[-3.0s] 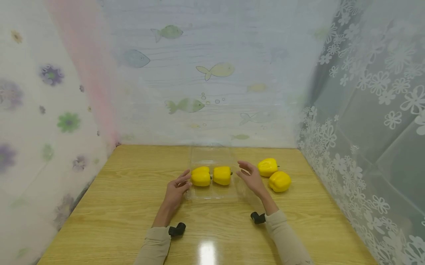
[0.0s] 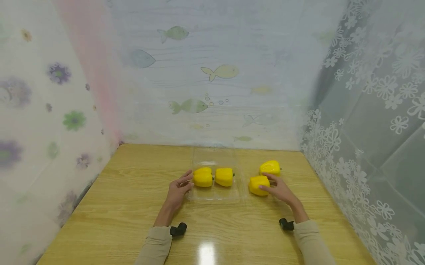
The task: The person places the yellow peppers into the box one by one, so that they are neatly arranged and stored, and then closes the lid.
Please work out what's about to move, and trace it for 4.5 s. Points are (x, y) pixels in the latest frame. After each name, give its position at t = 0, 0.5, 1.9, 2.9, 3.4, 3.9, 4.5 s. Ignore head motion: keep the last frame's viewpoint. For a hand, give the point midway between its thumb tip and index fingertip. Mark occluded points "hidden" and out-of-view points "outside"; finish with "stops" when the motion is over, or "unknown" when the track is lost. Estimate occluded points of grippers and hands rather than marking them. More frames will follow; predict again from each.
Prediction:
yellow bell pepper: (260, 185) (258, 185) (257, 185) (258, 183) (259, 181) (258, 177) (255, 177)

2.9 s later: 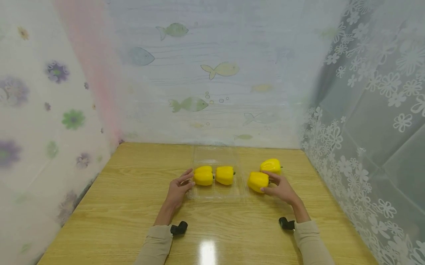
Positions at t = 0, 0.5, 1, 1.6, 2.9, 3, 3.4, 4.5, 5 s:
yellow bell pepper: (258, 182) (260, 180) (259, 175) (255, 176) (245, 176) (244, 176) (230, 181) (209, 185) (208, 186)
right hand: (260, 180) (261, 177) (260, 174) (257, 175) (247, 175) (246, 175) (232, 179) (210, 181) (210, 182)

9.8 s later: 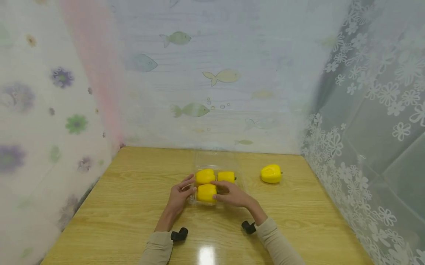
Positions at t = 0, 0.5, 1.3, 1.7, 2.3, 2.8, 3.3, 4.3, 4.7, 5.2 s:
right hand: (210, 189) (218, 185) (249, 172) (260, 172) (270, 171) (274, 172) (272, 170) (268, 172) (269, 171) (268, 167)

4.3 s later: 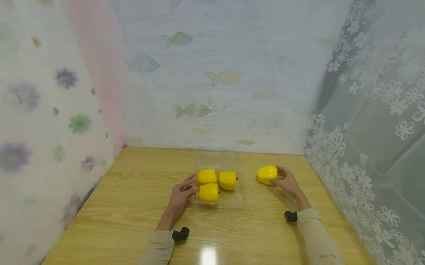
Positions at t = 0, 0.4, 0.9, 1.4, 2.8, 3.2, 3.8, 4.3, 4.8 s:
yellow bell pepper: (268, 175) (268, 172) (267, 168) (265, 167) (249, 178) (240, 183) (234, 187) (232, 189) (232, 190)
right hand: (270, 172) (271, 171) (270, 167) (268, 166) (252, 177) (243, 181) (237, 183) (234, 185) (235, 188)

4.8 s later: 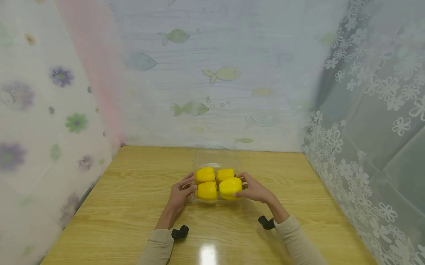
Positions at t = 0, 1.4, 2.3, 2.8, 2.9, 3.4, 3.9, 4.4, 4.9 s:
right hand: (233, 186) (231, 186) (232, 187) (233, 184) (235, 181) (245, 168) (244, 164) (240, 162) (240, 160)

